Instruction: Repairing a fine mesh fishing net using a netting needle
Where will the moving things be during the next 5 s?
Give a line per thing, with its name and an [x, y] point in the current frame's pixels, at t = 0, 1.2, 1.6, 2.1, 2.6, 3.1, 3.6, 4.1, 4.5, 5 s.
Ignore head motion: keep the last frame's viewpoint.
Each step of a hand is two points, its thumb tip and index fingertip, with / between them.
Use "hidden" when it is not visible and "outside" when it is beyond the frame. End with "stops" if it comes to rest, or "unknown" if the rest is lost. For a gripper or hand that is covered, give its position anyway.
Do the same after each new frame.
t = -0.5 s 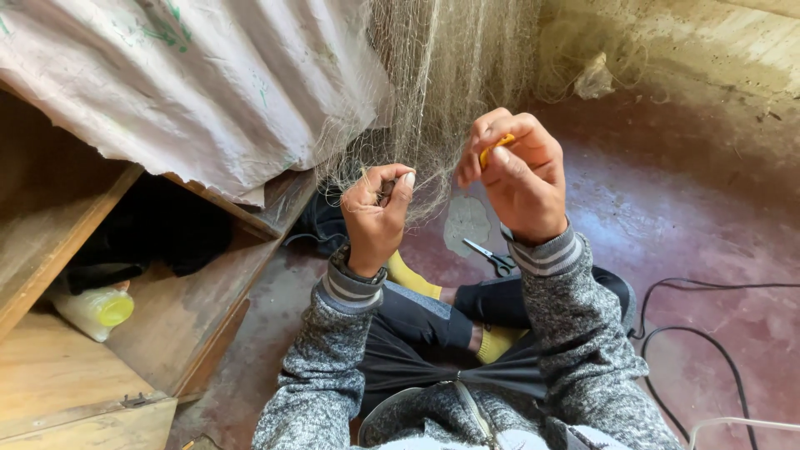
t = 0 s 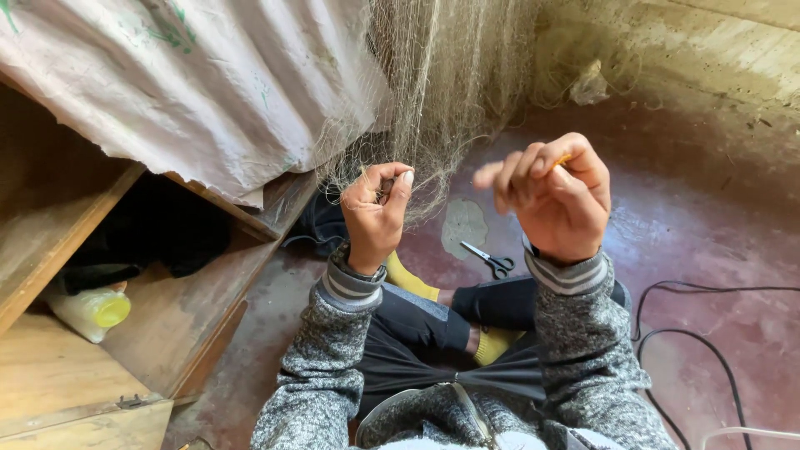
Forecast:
orange netting needle: [561, 160] [496, 304] [457, 318] [448, 329] [441, 340] [453, 335] [500, 225] [531, 237] [518, 265] [496, 256]
fine mesh fishing net: [438, 94] [434, 100] [434, 100] [440, 102] [445, 99] [451, 99] [475, 106] [489, 133] [481, 150] [456, 133]
left hand: [406, 174]/[411, 172] [404, 179]/[408, 176] [406, 186]/[411, 184] [415, 182]/[422, 184] [423, 181]/[423, 192] [427, 177]/[427, 184] [424, 172]/[444, 175] [431, 188]/[450, 175] [414, 197]/[430, 177] [400, 166]/[388, 144]
right hand: [551, 170]/[538, 170] [487, 297]/[466, 298] [458, 308]/[432, 309] [447, 318]/[425, 319] [445, 326]/[425, 322] [456, 321]/[431, 322] [488, 225]/[479, 200] [511, 235]/[510, 239] [498, 260]/[495, 265] [477, 250]/[473, 255]

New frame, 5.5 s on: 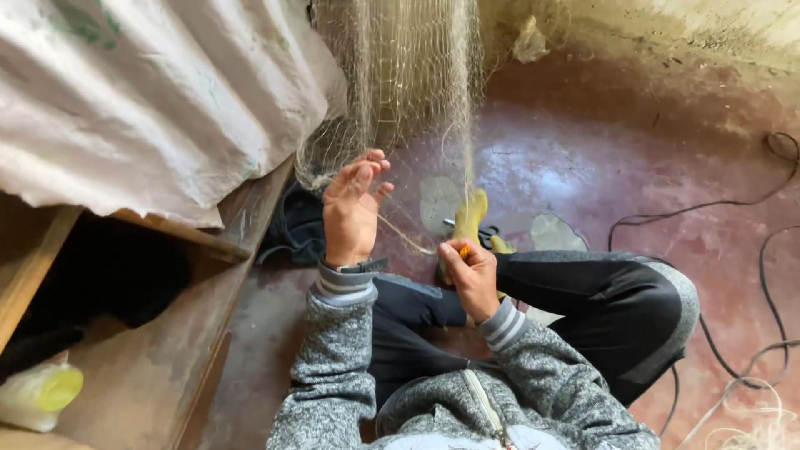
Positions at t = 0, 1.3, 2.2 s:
orange netting needle: [464, 251] [527, 263] [499, 311]
fine mesh fishing net: [404, 103] [431, 101] [414, 115]
left hand: [366, 169]/[375, 167] [417, 201]/[430, 198] [380, 214]/[408, 236]
right hand: [443, 248]/[439, 252] [510, 250]/[514, 226] [478, 305]/[467, 291]

